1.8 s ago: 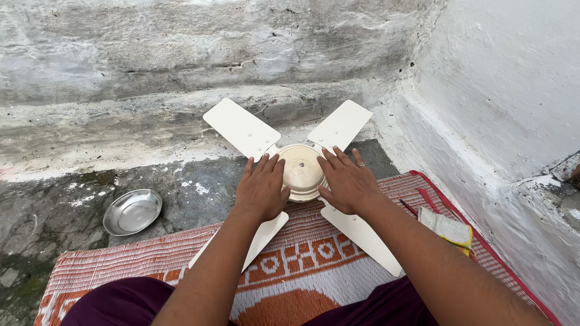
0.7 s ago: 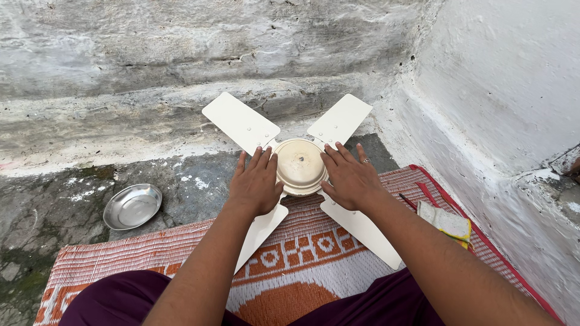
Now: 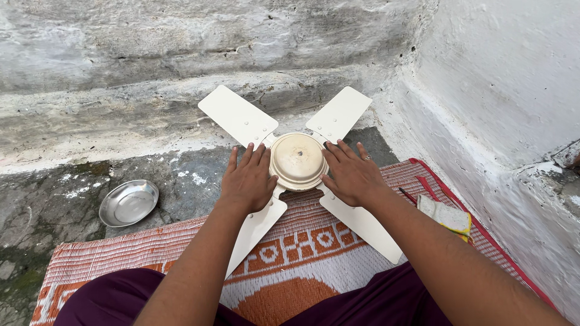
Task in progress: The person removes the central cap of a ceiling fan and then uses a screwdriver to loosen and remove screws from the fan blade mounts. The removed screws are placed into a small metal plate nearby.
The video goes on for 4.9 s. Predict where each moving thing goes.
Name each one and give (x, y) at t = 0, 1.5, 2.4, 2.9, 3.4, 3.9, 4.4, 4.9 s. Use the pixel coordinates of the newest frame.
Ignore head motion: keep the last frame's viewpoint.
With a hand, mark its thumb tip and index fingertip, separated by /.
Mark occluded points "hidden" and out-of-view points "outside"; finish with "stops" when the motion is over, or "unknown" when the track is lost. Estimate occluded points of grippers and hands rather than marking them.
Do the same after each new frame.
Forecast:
white four-blade ceiling fan: (298, 160) (298, 160) (291, 161) (292, 162) (295, 163) (301, 143) (313, 119) (328, 115)
left hand: (275, 177)/(265, 150) (267, 179)/(262, 158) (284, 161)/(266, 176) (286, 164)/(261, 163) (288, 166)/(270, 171) (292, 149)/(277, 148) (302, 138)/(267, 107) (311, 145)/(281, 106)
right hand: (323, 178)/(327, 149) (331, 184)/(333, 156) (303, 155)/(318, 160) (301, 154)/(309, 166) (301, 162)/(314, 167) (308, 144)/(326, 140) (320, 133)/(339, 112) (329, 141)/(361, 107)

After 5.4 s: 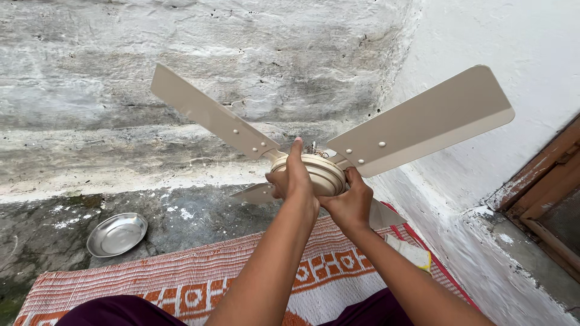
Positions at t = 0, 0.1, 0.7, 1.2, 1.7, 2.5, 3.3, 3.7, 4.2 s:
white four-blade ceiling fan: (310, 174) (306, 177) (302, 155) (307, 179) (310, 204) (301, 217) stops
left hand: (300, 149)/(272, 179) (291, 141)/(300, 164) (273, 142)/(284, 150) (290, 167)/(302, 169) (307, 206)/(296, 199) (299, 225)/(301, 227) (294, 227)/(288, 231) (295, 236)/(294, 238) (305, 241)/(305, 233)
right hand: (312, 190)/(337, 170) (306, 197)/(334, 176) (309, 180)/(344, 146) (311, 181)/(313, 179) (313, 218)/(318, 212) (306, 232)/(309, 228) (303, 232)/(297, 236) (302, 256)/(304, 250) (302, 255)/(302, 250)

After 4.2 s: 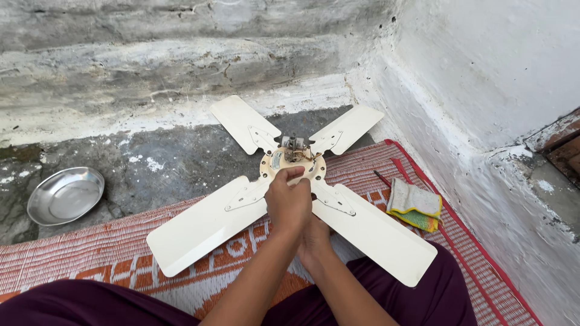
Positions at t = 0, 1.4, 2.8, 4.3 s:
white four-blade ceiling fan: (293, 164) (259, 163) (251, 166) (257, 162)
red screwdriver: (384, 180) (384, 180) (384, 180) (374, 154)
left hand: (302, 189)/(301, 179) (247, 169)/(228, 176) (295, 179)/(299, 160) (318, 196)/(318, 181)
right hand: (298, 204)/(296, 197) (273, 186)/(277, 185) (392, 185)/(387, 175) (376, 169)/(379, 158)

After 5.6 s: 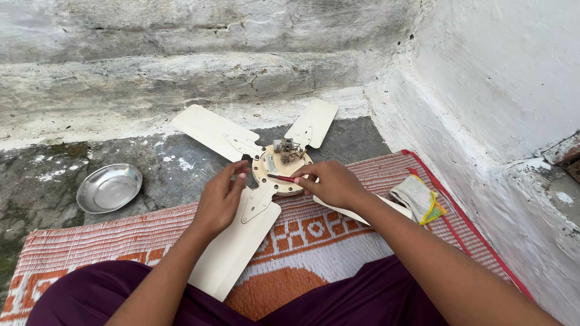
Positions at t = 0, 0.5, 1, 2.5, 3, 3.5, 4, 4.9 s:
red screwdriver: (299, 181) (306, 188) (353, 158) (322, 156) (314, 160) (309, 163) (307, 173) (336, 175)
left hand: (243, 175)/(245, 165) (262, 179)/(264, 178) (272, 192)/(284, 181) (274, 216)/(280, 184) (273, 215)/(279, 187) (277, 220)/(276, 185) (269, 221)/(278, 185) (272, 222)/(276, 185)
right hand: (295, 180)/(295, 180) (319, 197)/(316, 194) (366, 141)/(363, 146) (317, 150)/(330, 146) (326, 157)/(315, 157) (318, 158)/(316, 156) (315, 165)/(314, 161) (341, 166)/(352, 176)

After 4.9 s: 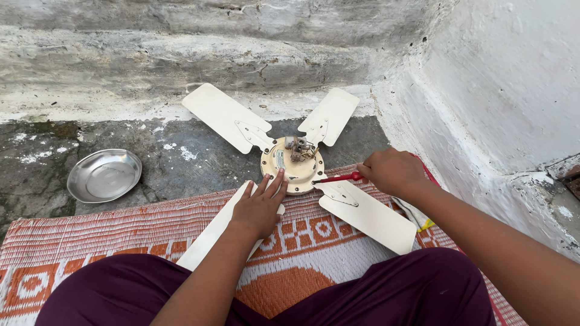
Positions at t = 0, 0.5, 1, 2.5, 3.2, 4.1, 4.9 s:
red screwdriver: (351, 176) (333, 173) (331, 171) (335, 165) (336, 165) (331, 166) (338, 165)
left hand: (280, 219)/(286, 180) (299, 223)/(295, 173) (288, 233)/(292, 173) (287, 232)/(292, 173) (290, 219)/(290, 175) stops
right hand: (357, 168)/(367, 178) (338, 178)/(355, 168) (348, 167)/(354, 163) (342, 169)/(338, 161) (344, 171)/(337, 163) (336, 164)/(341, 156) (341, 160)/(357, 157)

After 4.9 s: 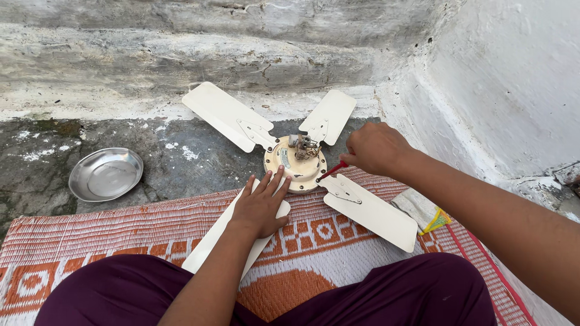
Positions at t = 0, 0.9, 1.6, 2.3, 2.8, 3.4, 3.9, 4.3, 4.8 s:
right hand: (342, 162)/(359, 159) (345, 165)/(355, 160) (342, 161)/(362, 163) (344, 155)/(337, 154) (349, 163)/(357, 157) (347, 158)/(347, 148) (355, 155)/(350, 152) (345, 155)/(338, 147) (356, 155)/(349, 153)

